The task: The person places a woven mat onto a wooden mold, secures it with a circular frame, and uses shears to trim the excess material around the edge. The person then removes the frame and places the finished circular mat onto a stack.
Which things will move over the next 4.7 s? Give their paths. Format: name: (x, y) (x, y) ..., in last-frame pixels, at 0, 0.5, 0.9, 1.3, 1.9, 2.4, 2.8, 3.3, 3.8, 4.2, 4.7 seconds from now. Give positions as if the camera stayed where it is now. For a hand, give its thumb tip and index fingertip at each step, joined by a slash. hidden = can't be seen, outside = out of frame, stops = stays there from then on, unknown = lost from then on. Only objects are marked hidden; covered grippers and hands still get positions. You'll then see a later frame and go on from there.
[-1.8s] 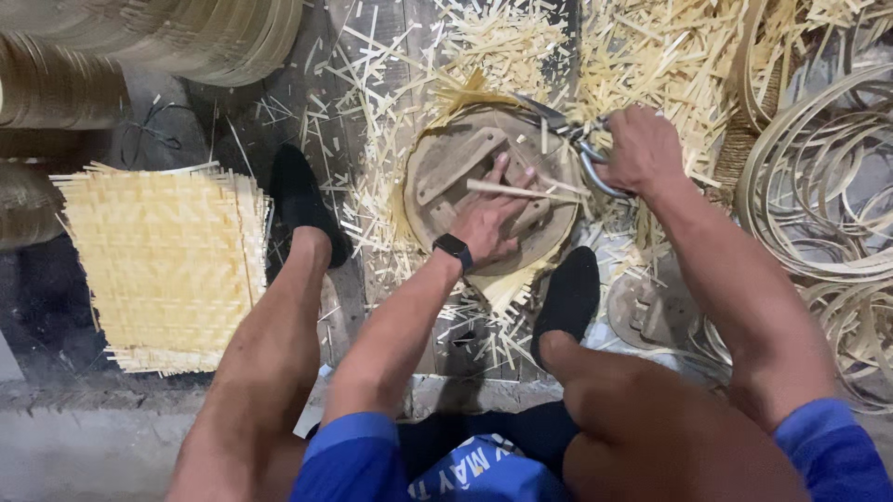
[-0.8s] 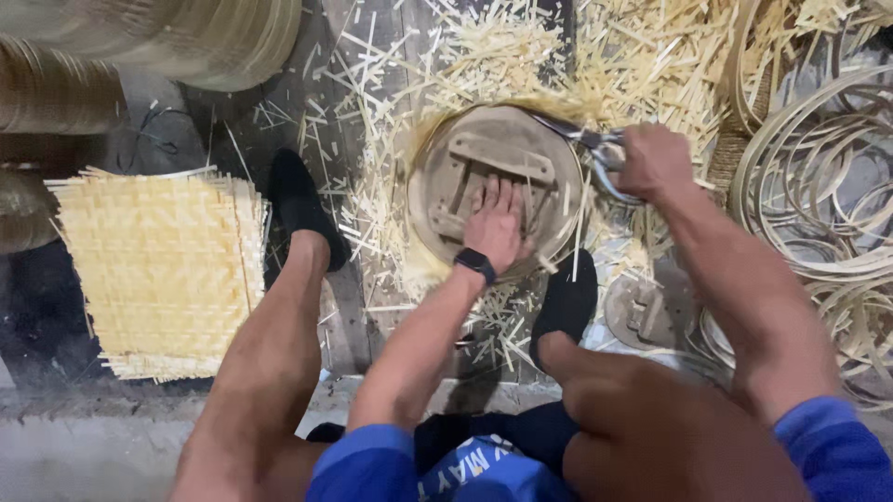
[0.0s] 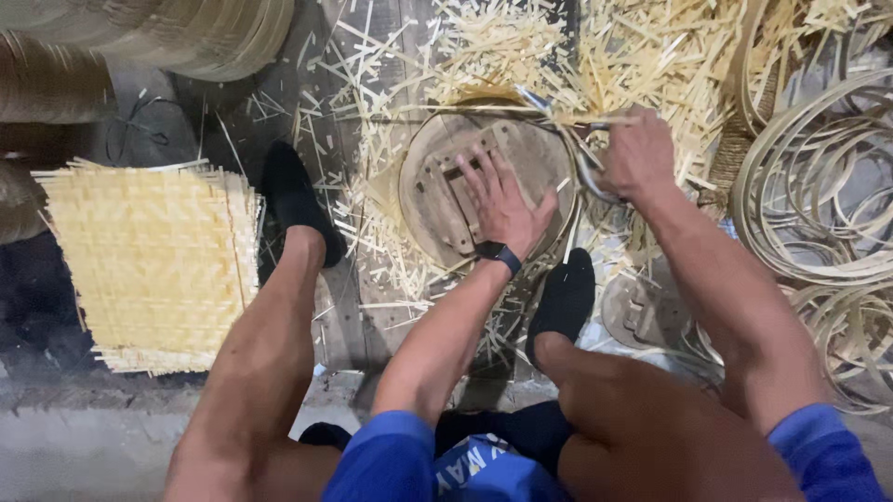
large metal shears: (578, 138) (582, 141) (581, 143) (585, 145) (584, 134) (594, 142) (604, 181) (600, 145) (596, 130) (588, 131) (584, 125)
round wooden mold: (487, 188) (484, 179) (486, 181) (478, 183) (488, 179) (494, 174) (498, 175) (500, 175) (502, 177) (501, 183) (493, 185)
woven bamboo mat with round rim: (487, 188) (484, 179) (486, 181) (478, 183) (488, 179) (494, 174) (498, 175) (500, 175) (502, 177) (501, 183) (493, 185)
left hand: (556, 190)/(494, 145) (534, 219)/(504, 149) (521, 240)/(522, 167) (552, 187)/(488, 160) (548, 213)/(512, 163) (546, 238)/(524, 170) (546, 242)/(528, 176) (547, 242)/(530, 177) (537, 251)/(534, 186) (517, 264)/(533, 201) (494, 254)/(521, 211)
right hand: (606, 159)/(628, 145) (598, 150)/(610, 126) (607, 143)/(617, 140) (606, 159)/(628, 132) (605, 152)/(626, 138) (612, 169)/(633, 159) (608, 203)/(638, 182) (619, 179)/(640, 162) (621, 157)/(634, 136) (604, 158)/(628, 134) (601, 152)/(624, 135)

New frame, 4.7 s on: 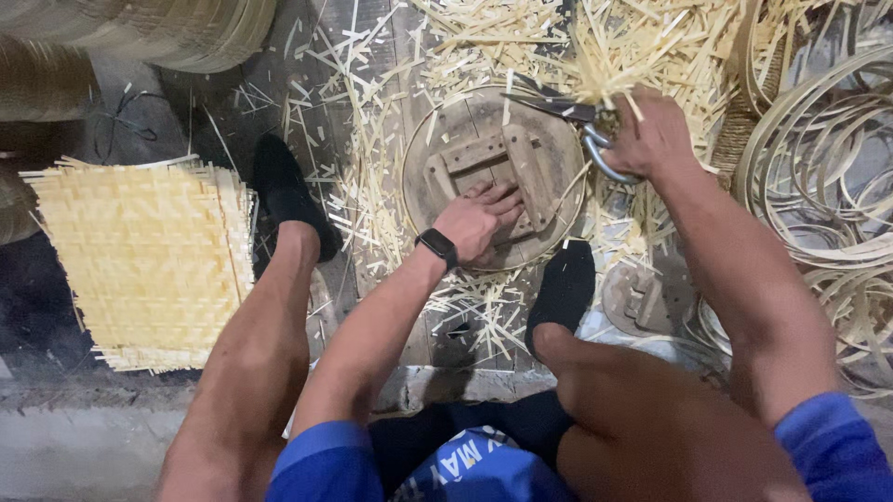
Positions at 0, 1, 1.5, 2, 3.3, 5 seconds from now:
large metal shears: (586, 116) (671, 81) (626, 132) stops
round wooden mold: (493, 177) (490, 181) (490, 174) (485, 175) (500, 160) (523, 160)
woven bamboo mat with round rim: (493, 177) (490, 181) (490, 174) (485, 175) (500, 160) (472, 146)
left hand: (493, 247)/(522, 204) (499, 245)/(515, 208) (522, 80)/(515, 84) (511, 83)/(500, 81) (468, 245)/(469, 243) (481, 159)/(466, 123)
right hand: (603, 144)/(626, 126) (692, 75)/(696, 85) (573, 162)/(574, 163) (569, 160)/(571, 160) (579, 193)/(586, 186) (572, 244)/(566, 248)

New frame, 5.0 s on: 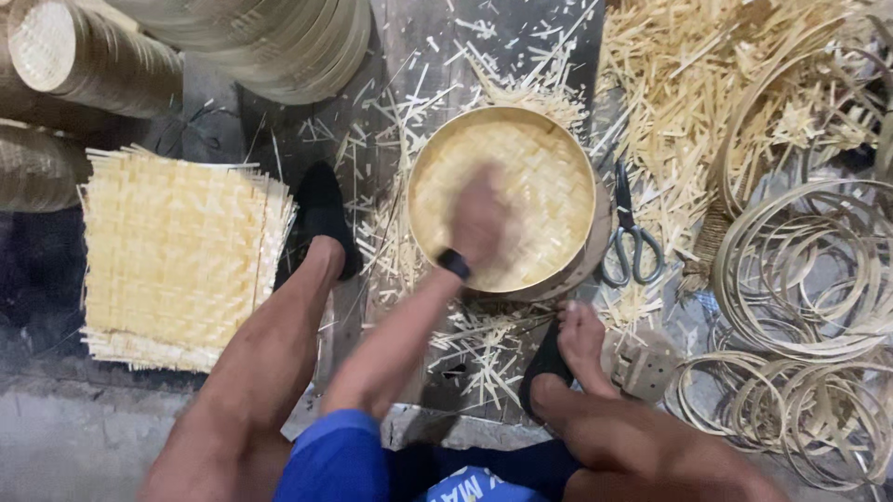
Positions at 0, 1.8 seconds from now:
round wooden mold: (537, 223) (529, 199)
woven bamboo mat with round rim: (501, 198) outside
left hand: (506, 210)/(499, 179) outside
right hand: (572, 302)/(565, 307) (566, 250)/(556, 251)

